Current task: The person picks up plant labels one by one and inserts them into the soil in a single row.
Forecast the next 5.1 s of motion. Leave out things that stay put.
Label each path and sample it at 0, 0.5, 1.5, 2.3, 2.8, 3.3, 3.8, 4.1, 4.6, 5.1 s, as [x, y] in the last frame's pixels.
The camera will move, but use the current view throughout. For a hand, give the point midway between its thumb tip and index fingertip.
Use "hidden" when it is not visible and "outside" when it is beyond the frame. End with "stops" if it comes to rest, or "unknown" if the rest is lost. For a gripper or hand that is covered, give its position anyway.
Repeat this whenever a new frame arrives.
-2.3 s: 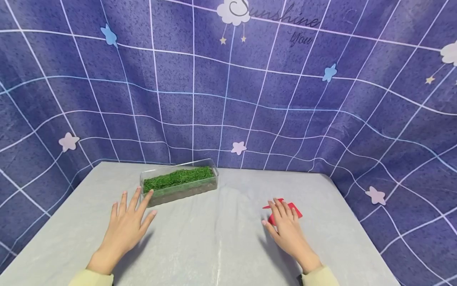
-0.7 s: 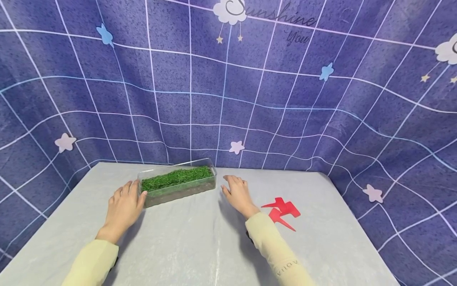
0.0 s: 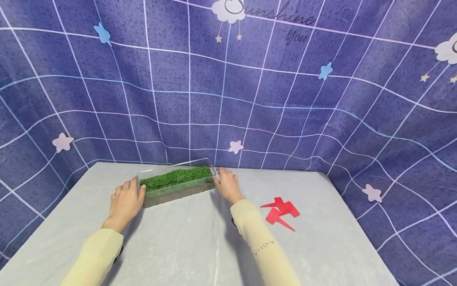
clear planter box with green grass: [176, 183] [176, 183] [176, 182] [177, 185] [180, 188] [184, 190] [187, 192] [188, 193] [195, 197] [200, 199]
left hand: [135, 181] [133, 181] [133, 182] [133, 184] [134, 185] [138, 186] [141, 187] [143, 187] [149, 190] [154, 192]
right hand: [211, 173] [210, 172] [208, 171] [209, 175] [211, 179] [215, 183] [219, 186] [220, 188] [227, 191] [233, 195]

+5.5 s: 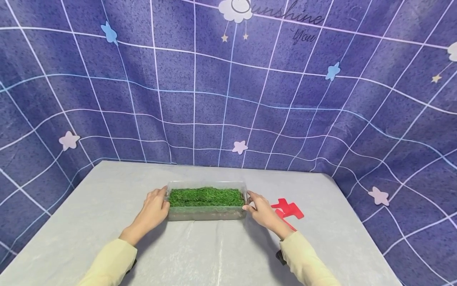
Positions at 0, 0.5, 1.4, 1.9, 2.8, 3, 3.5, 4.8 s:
clear planter box with green grass: [207, 201] [213, 206] [220, 212] stops
left hand: [162, 193] [168, 198] [174, 204] [175, 204] [178, 195] stops
right hand: [240, 198] [247, 203] [256, 213] [257, 214] [263, 209] [267, 207] [271, 208] [272, 215]

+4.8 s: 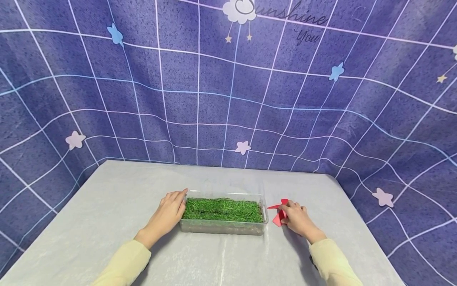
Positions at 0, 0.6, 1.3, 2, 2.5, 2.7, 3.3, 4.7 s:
red T-shaped plant label: [279, 220] [282, 220] [285, 212] [283, 199] [279, 195] [277, 192] [267, 185] [231, 191]
right hand: [275, 216] [276, 217] [278, 208] [280, 197] [276, 193] [274, 191] [264, 182] [228, 188]

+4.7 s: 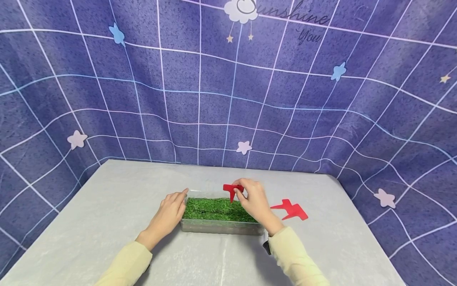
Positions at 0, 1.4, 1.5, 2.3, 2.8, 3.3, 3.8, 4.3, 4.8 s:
red T-shaped plant label: [232, 191] [203, 197] [203, 197] [201, 200] stops
right hand: [229, 188] [199, 194] [198, 195] [197, 198] stops

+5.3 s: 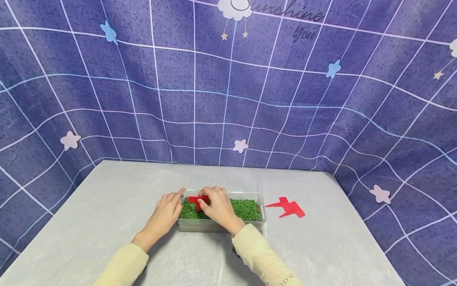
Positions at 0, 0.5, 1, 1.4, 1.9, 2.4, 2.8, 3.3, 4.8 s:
right hand: [194, 198] [197, 197] [210, 191] [225, 189] [249, 187] [269, 192] [281, 197] [290, 202] [293, 209]

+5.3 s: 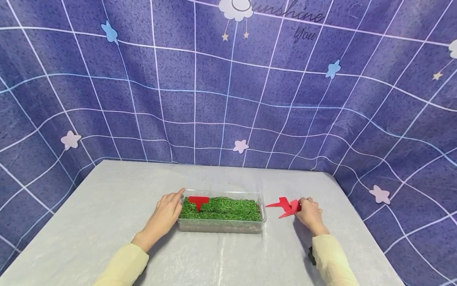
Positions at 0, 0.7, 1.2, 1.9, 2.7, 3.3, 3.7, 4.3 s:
red T-shaped plant label: [293, 208] [294, 207] [292, 204] [290, 198] [284, 193] [276, 187] [271, 182] [260, 184]
right hand: [294, 210] [295, 207] [293, 201] [291, 194] [285, 188] [277, 182] [273, 177] [259, 177]

